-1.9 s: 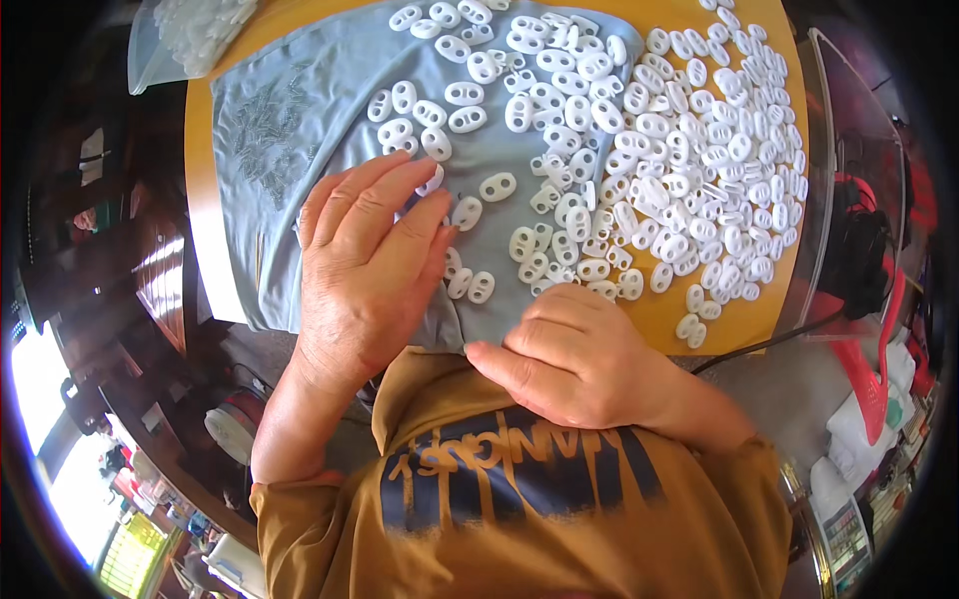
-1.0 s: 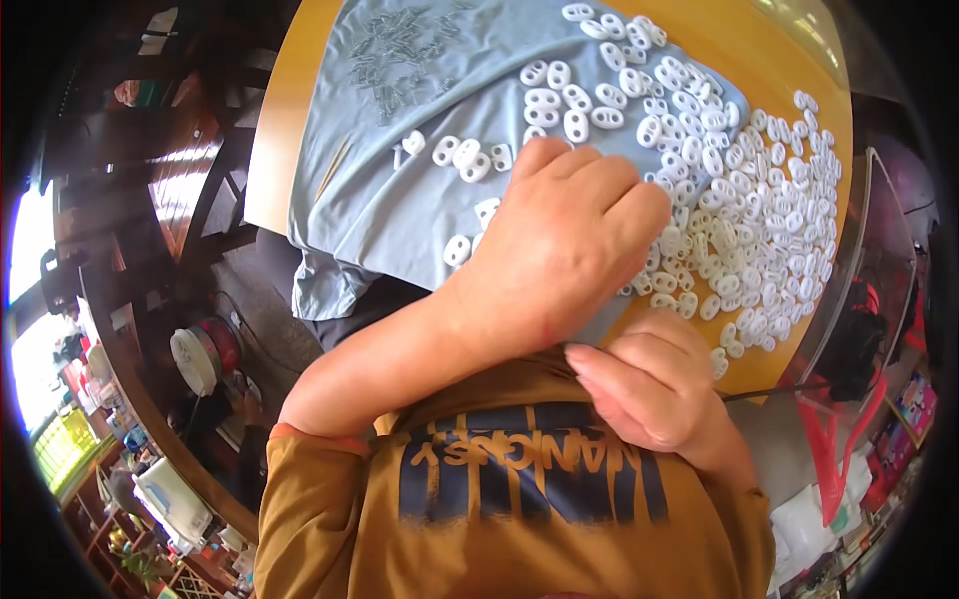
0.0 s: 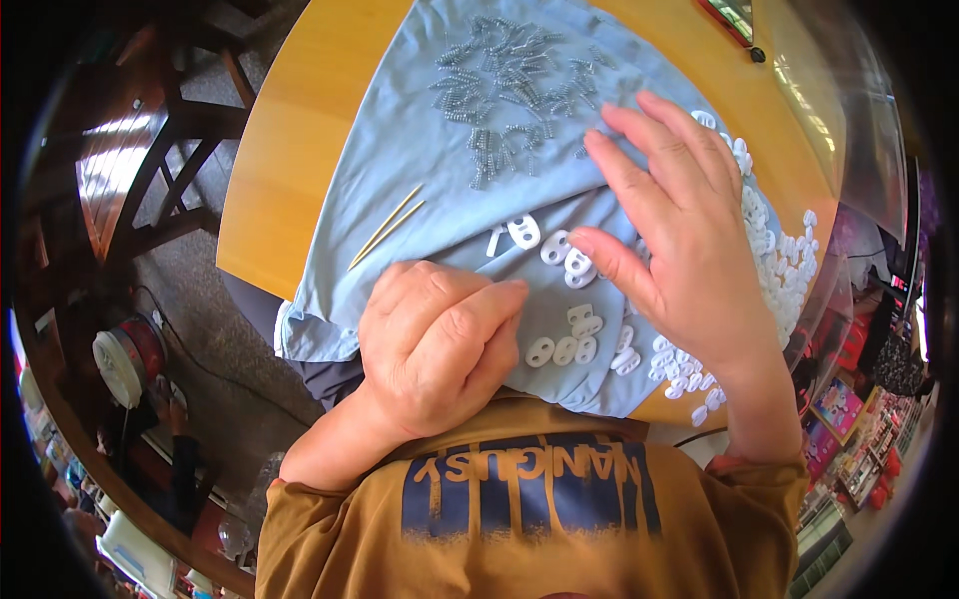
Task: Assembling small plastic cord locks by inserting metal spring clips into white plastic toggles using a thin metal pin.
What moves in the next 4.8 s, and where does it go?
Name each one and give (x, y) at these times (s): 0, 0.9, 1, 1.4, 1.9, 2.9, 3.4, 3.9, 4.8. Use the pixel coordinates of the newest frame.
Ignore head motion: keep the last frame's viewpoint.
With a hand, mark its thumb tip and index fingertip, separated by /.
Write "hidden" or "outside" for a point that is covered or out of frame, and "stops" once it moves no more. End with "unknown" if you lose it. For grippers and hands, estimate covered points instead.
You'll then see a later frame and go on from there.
small metal coil spring: (581, 150) (624, 141) (627, 126) (627, 139) (632, 122) (682, 107) (617, 130) (614, 134) (701, 94)
right hand: (598, 232)/(607, 141) (650, 199)/(648, 142) (648, 192)/(643, 140) (652, 213)/(649, 153) (653, 142)/(661, 131) (693, 121)/(704, 116) (645, 137)/(656, 133) (646, 137)/(656, 137) (739, 95)/(736, 78)

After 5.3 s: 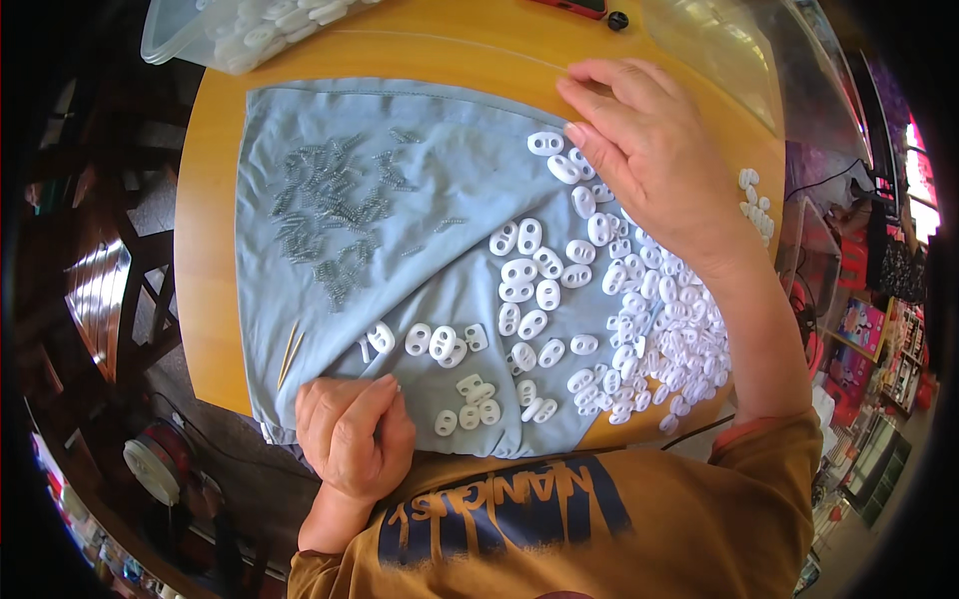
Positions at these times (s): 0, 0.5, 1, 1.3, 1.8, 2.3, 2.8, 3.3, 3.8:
small metal coil spring: hidden hidden hidden hidden hidden (448, 220) (484, 90) hidden hidden
right hand: (584, 125)/(588, 95) (620, 111)/(607, 91) (631, 108)/(614, 90) (629, 116)/(607, 97) (480, 231)/(477, 219) (484, 211)/(490, 206) (506, 80)/(507, 81) (513, 53)/(508, 43) (508, 58)/(506, 45)

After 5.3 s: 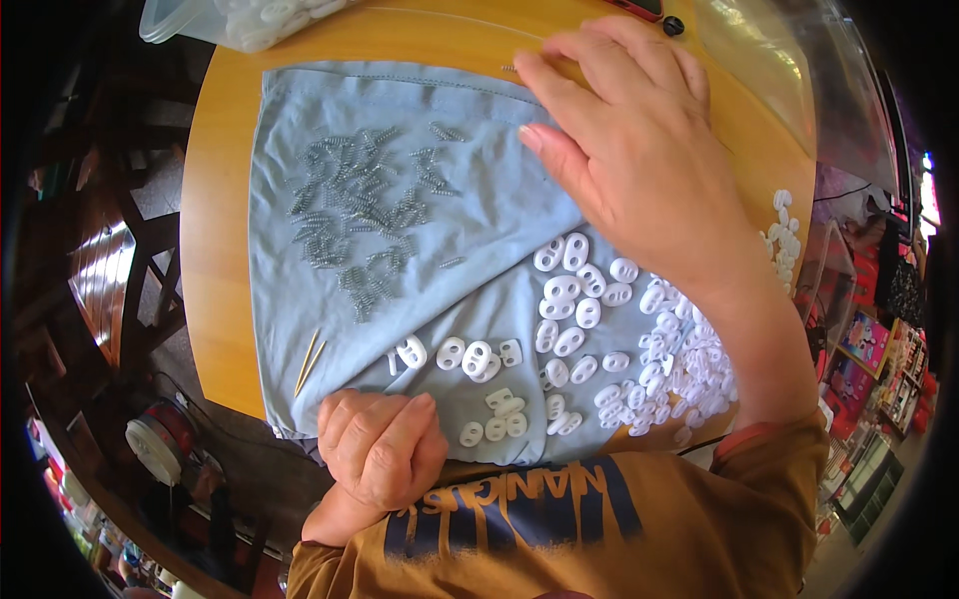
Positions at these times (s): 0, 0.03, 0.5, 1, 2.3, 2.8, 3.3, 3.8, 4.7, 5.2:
small metal coil spring: (508, 67) (508, 67) (525, 77) (529, 71) hidden hidden (601, 170) (520, 475) (520, 500) (512, 458)
left hand: (414, 404)/(423, 402) (415, 404)/(423, 402) (420, 405)/(421, 397) (415, 400)/(423, 397) (415, 401)/(425, 397) (410, 404)/(421, 397) (415, 415)/(426, 405) (486, 440)/(496, 451) (499, 478)/(496, 469) (471, 451)/(477, 442)
right hand: (547, 135)/(534, 65) (545, 130)/(534, 62) (525, 154)/(555, 57) (519, 151)/(557, 61) (591, 73)/(599, 70) (646, 51)/(648, 44) (634, 186)/(613, 122) (562, 470)/(529, 453) (544, 482)/(539, 536) (554, 430)/(558, 479)

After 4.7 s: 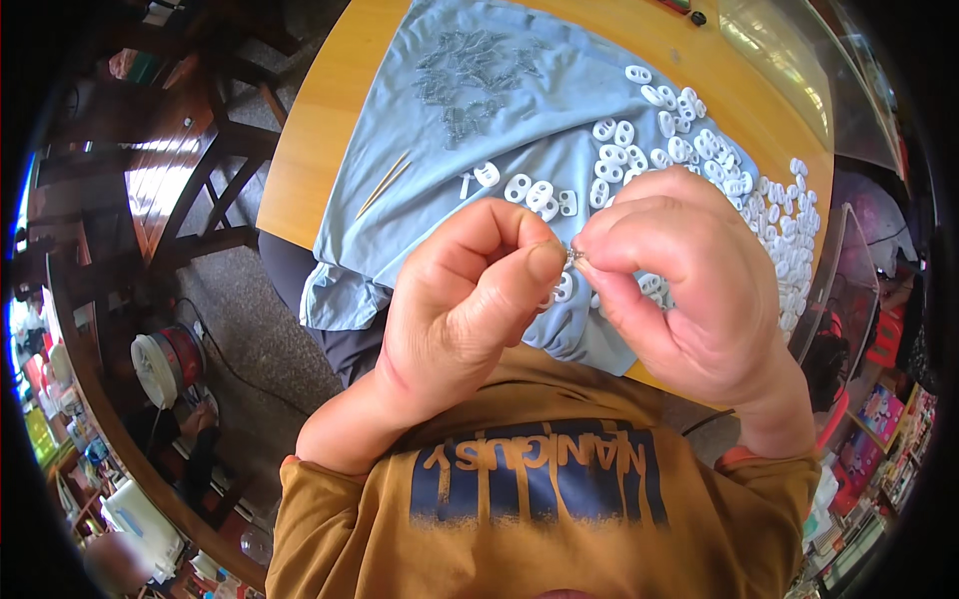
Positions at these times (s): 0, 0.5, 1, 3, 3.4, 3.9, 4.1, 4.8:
small metal coil spring: (572, 256) (567, 221) (661, 2) hidden hidden hidden hidden hidden
small metal coil spring: hidden hidden hidden (544, 106) (558, 102) (547, 102) (559, 100) (576, 95)
left hand: (551, 246)/(546, 261) (526, 228)/(531, 234) (482, 266)/(481, 257) (512, 286)/(512, 261) (509, 286)/(508, 260) (502, 275)/(501, 253) (484, 248)/(487, 220) (484, 229)/(495, 194)
right hand: (594, 267)/(597, 264) (603, 223)/(612, 211) (683, 17)/(697, 2) (577, 111)/(562, 90) (580, 106)/(578, 91) (568, 97)/(579, 99) (574, 92)/(582, 94) (591, 84)/(586, 69)

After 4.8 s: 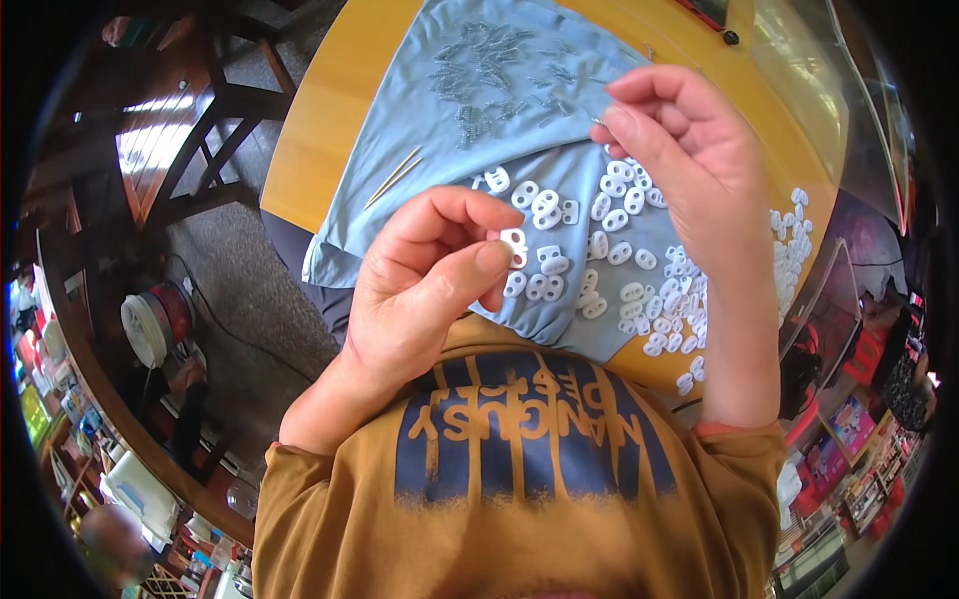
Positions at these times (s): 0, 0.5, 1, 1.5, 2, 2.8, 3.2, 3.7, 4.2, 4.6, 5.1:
small metal coil spring: (598, 121) (604, 219) (582, 232) (588, 232) (549, 255) (546, 259) (545, 260) (545, 259) (550, 262) stops
left hand: (495, 251)/(508, 215) (578, 244)/(583, 202) (565, 245)/(560, 231) (578, 246)/(571, 237) (545, 258)/(538, 253) unknown
right hand: (615, 116)/(612, 94) (644, 213)/(634, 169) (600, 237)/(617, 218) (615, 233)/(635, 213) (718, 81)/(726, 76) (699, 66)/(706, 76) (706, 66)/(710, 78) (707, 67)/(713, 78) (714, 62)/(715, 70) (739, 85)/(728, 73) (751, 109)/(746, 86)

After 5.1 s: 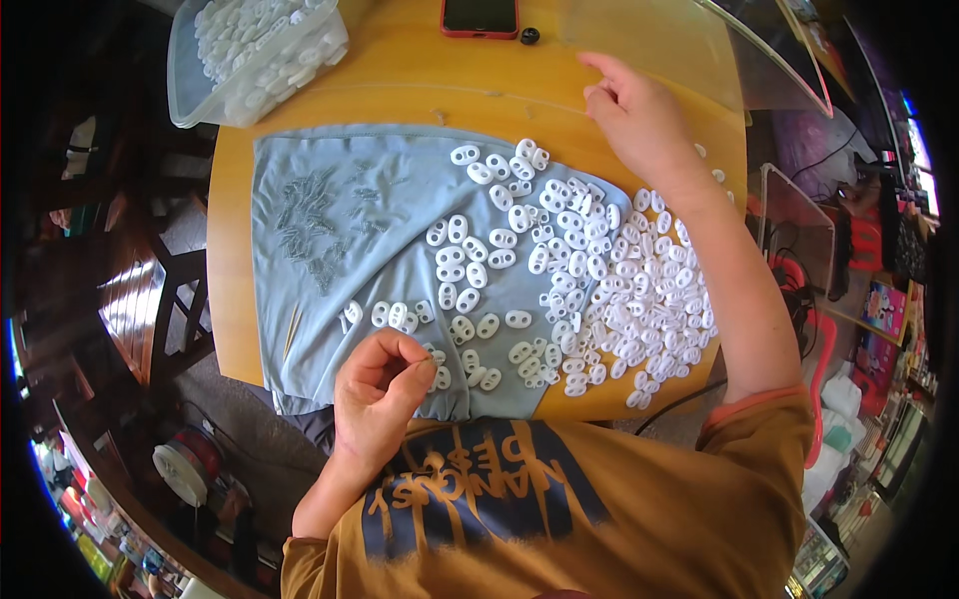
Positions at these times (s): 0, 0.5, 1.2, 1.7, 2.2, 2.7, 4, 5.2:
small metal coil spring: (435, 356) (420, 355) (470, 362) (471, 375) (470, 381) (469, 380) (481, 379) (473, 383)
left hand: (427, 365)/(419, 364) (417, 364)/(404, 357) (427, 384)/(428, 353) (440, 391)/(438, 359) (440, 387)/(448, 366) (439, 389)/(446, 369) (457, 391)/(459, 373) (446, 394)/(456, 373)
right hand: (595, 93)/(584, 69) (526, 258)/(520, 225) (488, 376)/(479, 363) (487, 384)/(480, 373) (485, 387)/(480, 378) stops

